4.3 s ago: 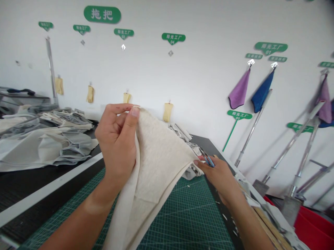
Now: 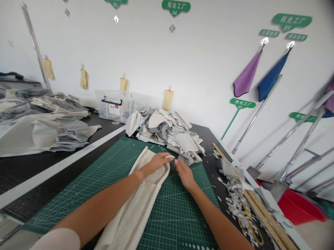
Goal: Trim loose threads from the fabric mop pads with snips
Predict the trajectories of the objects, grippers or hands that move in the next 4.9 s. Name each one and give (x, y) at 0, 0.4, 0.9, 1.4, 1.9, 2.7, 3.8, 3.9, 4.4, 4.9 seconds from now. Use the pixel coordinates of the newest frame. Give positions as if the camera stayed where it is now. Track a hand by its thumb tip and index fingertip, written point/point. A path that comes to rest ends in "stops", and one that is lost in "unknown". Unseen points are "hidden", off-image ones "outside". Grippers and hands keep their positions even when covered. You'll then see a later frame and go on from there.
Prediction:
blue-handled thread snips: (176, 163) (175, 162) (175, 163) (176, 163) (175, 164) hidden (184, 156) (186, 156) (202, 148) (209, 160)
cream fabric mop pad with bound edges: (136, 201) (135, 201) (136, 202) (136, 202) (136, 202) (136, 202) (161, 193) (171, 190) (152, 144) (153, 169)
left hand: (173, 158)/(172, 162) (173, 159)/(172, 164) (173, 159)/(172, 164) (173, 160)/(172, 165) (173, 160)/(171, 165) (174, 160)/(173, 164) (178, 139)/(178, 141) (176, 131)/(176, 132) (134, 85)/(135, 87) (121, 124)/(119, 128)

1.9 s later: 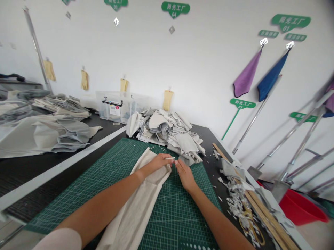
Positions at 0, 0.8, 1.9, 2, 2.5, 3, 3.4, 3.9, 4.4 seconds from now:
blue-handled thread snips: (176, 164) hidden (185, 157) (187, 156) (202, 148) (209, 160) (185, 166) (187, 165) (189, 163)
cream fabric mop pad with bound edges: (137, 203) (137, 202) (162, 193) (171, 190) (153, 145) (154, 170) (149, 185) stops
left hand: (173, 160)/(172, 165) (174, 160)/(174, 164) (178, 140)/(179, 141) (176, 132)/(177, 132) (135, 87)/(136, 89) (122, 125)/(120, 129) (136, 147)/(137, 149) (179, 168)/(179, 166) (179, 166)/(179, 165)

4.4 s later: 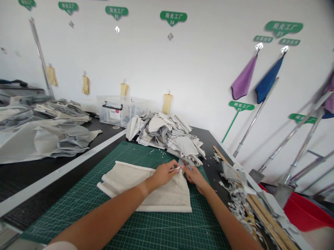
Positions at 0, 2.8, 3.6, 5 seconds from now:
blue-handled thread snips: (188, 166) (181, 166) (184, 166) (259, 138)
cream fabric mop pad with bound edges: (147, 189) (146, 186) (146, 186) (199, 172)
left hand: (178, 170)/(178, 168) (176, 163)/(177, 164) (177, 165)/(178, 166) (156, 157)/(159, 158)
right hand: (183, 165)/(187, 173) (183, 166)/(183, 174) (180, 165)/(180, 166) (240, 134)/(241, 135)

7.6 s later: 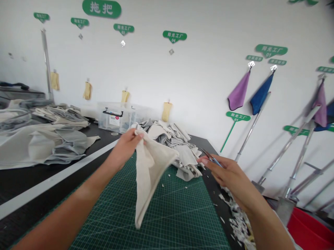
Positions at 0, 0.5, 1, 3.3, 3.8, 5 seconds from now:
blue-handled thread snips: (212, 158) (222, 161) (217, 162) (173, 191) (211, 166) hidden
cream fabric mop pad with bound edges: (150, 167) (44, 148) (48, 149) (54, 148) stops
white fabric mop pad: hidden hidden hidden (161, 117) (175, 155) (217, 194)
left hand: (152, 140)/(152, 143) (79, 152)/(76, 150) (74, 157)/(67, 152) (157, 100)/(156, 100) (168, 123)/(171, 125) (175, 202)/(177, 200)
right hand: (203, 157)/(198, 161) (212, 161)/(209, 165) (208, 164)/(206, 166) (171, 188)/(173, 198) (196, 162)/(201, 169) unknown

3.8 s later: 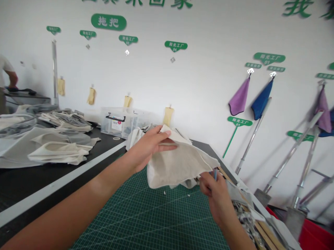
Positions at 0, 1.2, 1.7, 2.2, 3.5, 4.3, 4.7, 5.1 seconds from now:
blue-handled thread snips: (214, 174) hidden hidden (230, 196) (145, 175) stops
white fabric mop pad: (178, 162) (222, 203) (210, 182) (171, 229) (150, 228) (150, 231) stops
left hand: (172, 131)/(174, 132) (179, 211)/(180, 209) (137, 148)/(142, 146) (135, 172)/(136, 172) (141, 173)/(143, 175) (142, 174)/(144, 177) stops

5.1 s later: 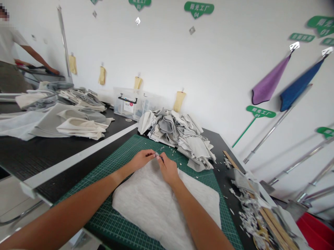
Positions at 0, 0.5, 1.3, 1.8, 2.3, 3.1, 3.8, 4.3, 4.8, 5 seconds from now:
blue-handled thread snips: (160, 158) (159, 157) (159, 158) (158, 157) (158, 158) (163, 158) (182, 150) (190, 150) (262, 130) (306, 136)
white fabric mop pad: (163, 201) (164, 201) (164, 202) (164, 202) (164, 202) (164, 202) (178, 194) (170, 188) (172, 131) (188, 150)
left hand: (156, 155)/(157, 158) (155, 156)/(157, 157) (155, 155)/(156, 158) (155, 156)/(156, 158) (155, 156)/(156, 159) (156, 155)/(157, 156) (150, 170)/(149, 171) (148, 146)/(149, 147) (137, 101)/(144, 96) (140, 99)/(150, 97)
right hand: (159, 157)/(160, 160) (159, 158)/(159, 161) (158, 158)/(159, 161) (158, 158)/(159, 161) (158, 158)/(159, 161) (159, 157)/(159, 159) (176, 149)/(178, 153) (188, 147)/(193, 151) (246, 131)/(260, 145) (276, 138)/(297, 158)

